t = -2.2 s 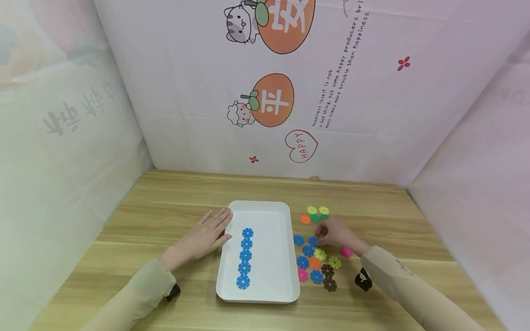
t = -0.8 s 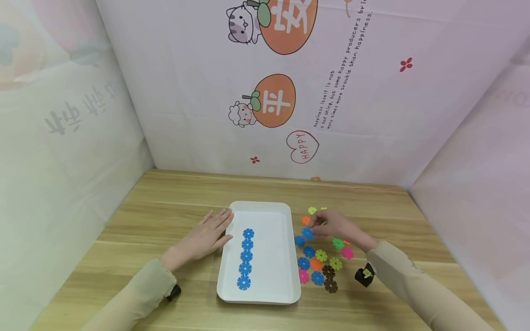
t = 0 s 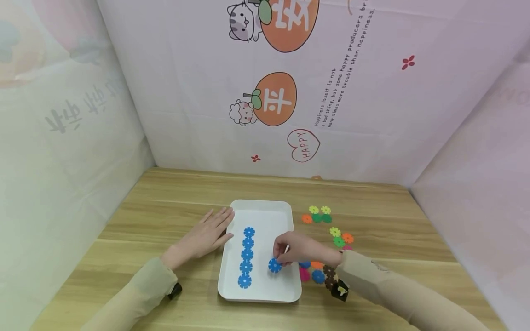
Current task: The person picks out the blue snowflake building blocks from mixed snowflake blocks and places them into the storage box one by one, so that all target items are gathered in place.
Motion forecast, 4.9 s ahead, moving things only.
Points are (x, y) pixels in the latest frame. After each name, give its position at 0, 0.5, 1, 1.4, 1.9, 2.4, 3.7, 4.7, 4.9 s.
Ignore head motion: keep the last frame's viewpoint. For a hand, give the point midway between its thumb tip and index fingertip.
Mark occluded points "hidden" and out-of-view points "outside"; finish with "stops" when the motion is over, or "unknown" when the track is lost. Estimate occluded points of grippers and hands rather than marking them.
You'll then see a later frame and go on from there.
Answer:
blue snowflake block: (275, 266) (269, 279) stops
blue snowflake block: (300, 240) (300, 240) (300, 240) (300, 240) (300, 240) (300, 239) (302, 227) (271, 264) (271, 264)
right hand: (283, 260) (275, 272) (281, 261) (304, 236) (309, 240) (307, 241) (309, 224) (277, 258) (277, 259)

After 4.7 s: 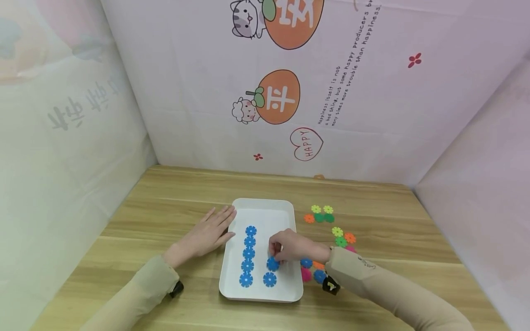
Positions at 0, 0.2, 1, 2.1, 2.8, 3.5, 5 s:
blue snowflake block: (312, 250) (312, 250) (312, 250) (312, 250) (312, 250) (312, 245) (272, 252)
right hand: (279, 258) (279, 259) (273, 261) (301, 238) (318, 249) (319, 246) (277, 246)

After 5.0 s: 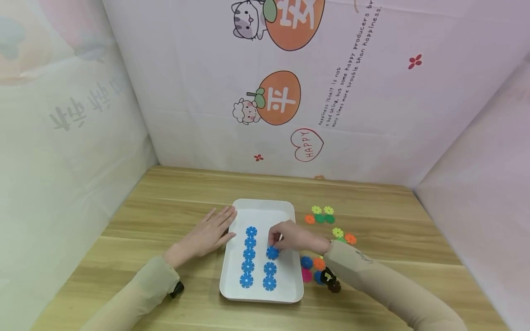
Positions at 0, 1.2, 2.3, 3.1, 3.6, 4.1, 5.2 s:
blue snowflake block: (306, 263) (306, 263) (306, 263) (306, 260) (309, 245) (286, 235) (272, 243)
right hand: (278, 247) (276, 249) (312, 257) (312, 261) (315, 238) (292, 230) (276, 238)

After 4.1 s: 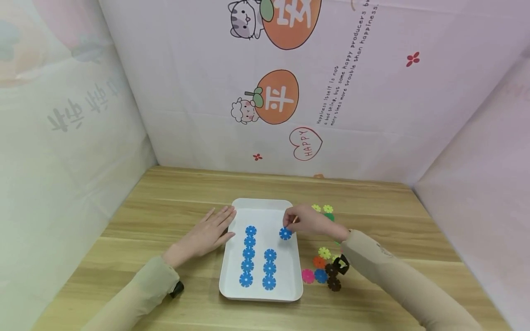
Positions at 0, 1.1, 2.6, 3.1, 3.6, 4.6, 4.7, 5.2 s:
blue snowflake block: (285, 234) (271, 242) stops
blue snowflake block: (320, 276) (320, 276) (320, 276) (320, 275) (317, 275) (284, 228) (280, 228) (273, 231)
right hand: (291, 229) (276, 237) (328, 278) (326, 278) (322, 271) (291, 224) (287, 224) (278, 225)

